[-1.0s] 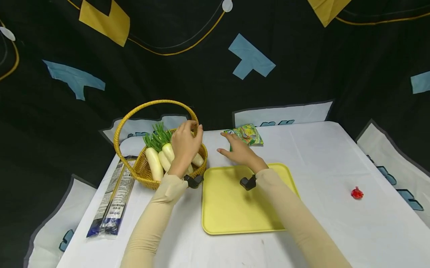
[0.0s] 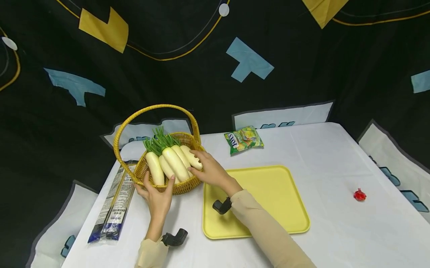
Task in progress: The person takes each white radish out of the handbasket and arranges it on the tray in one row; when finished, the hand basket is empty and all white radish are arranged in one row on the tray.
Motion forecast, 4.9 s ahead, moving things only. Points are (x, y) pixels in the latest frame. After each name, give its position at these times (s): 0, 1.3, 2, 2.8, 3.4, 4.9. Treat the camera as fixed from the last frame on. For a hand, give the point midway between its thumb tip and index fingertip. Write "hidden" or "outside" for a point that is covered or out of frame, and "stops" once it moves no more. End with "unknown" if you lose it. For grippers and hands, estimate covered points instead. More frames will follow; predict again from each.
white radish with green leaves: (175, 164) (173, 161) (175, 161) (178, 157) (196, 161) (209, 207)
right hand: (185, 159) (166, 163) (169, 159) (176, 152) (195, 155) (206, 197)

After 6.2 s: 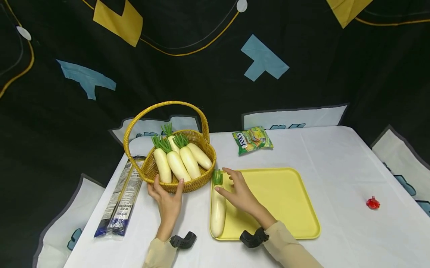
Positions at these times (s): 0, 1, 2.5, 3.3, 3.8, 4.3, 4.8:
right hand: (214, 177) (185, 158) (185, 158) (185, 159) (183, 158) (182, 155) (185, 149)

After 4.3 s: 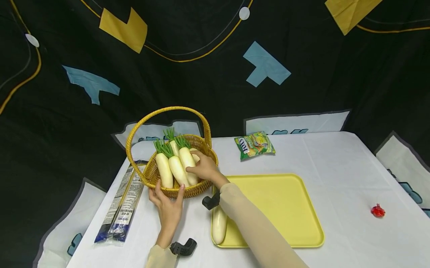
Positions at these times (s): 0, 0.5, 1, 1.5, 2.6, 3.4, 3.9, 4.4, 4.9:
white radish with green leaves: (188, 164) (189, 160) (197, 162) (223, 185) (234, 215) (233, 214) (232, 218) stops
right hand: (184, 159) (187, 154) (197, 155) (223, 177) (232, 204) (230, 204) (233, 200) (228, 179) (210, 162)

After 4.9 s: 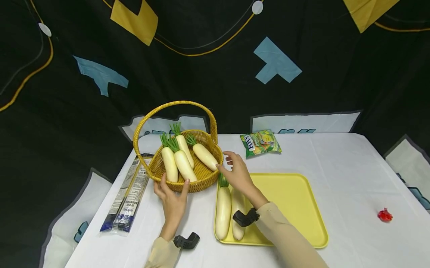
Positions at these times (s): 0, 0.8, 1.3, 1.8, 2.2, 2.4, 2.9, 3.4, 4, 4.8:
right hand: (215, 158) (187, 152) (180, 156) (181, 158) (182, 161) (182, 162) (182, 164) (181, 165) (181, 164) (182, 160)

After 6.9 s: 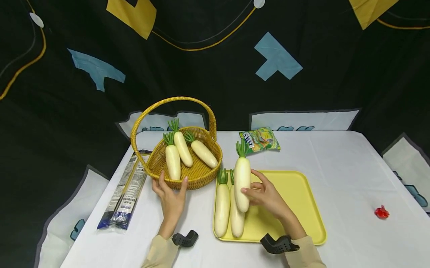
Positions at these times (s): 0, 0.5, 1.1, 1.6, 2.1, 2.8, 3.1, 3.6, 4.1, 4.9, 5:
white radish with green leaves: (242, 183) (253, 198) (253, 206) (250, 210) stops
white radish with green leaves: (204, 153) (204, 153) (204, 153) (204, 153) (204, 153) (204, 153) (195, 148) (197, 148) (197, 148) (195, 152) (196, 153)
right hand: (240, 178) (249, 192) (247, 197) (249, 190) (239, 158) (194, 145) (192, 149) (193, 152) stops

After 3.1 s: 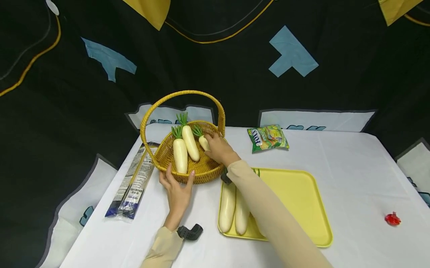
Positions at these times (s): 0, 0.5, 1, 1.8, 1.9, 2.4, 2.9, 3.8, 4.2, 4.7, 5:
white radish with green leaves: (205, 144) (206, 144) (206, 144) (205, 148) (206, 150) (209, 147) (233, 158) (278, 205) (276, 209) stops
right hand: (200, 144) (200, 147) (201, 148) (199, 150) (198, 148) (203, 139) (231, 149) (274, 193) (269, 198) stops

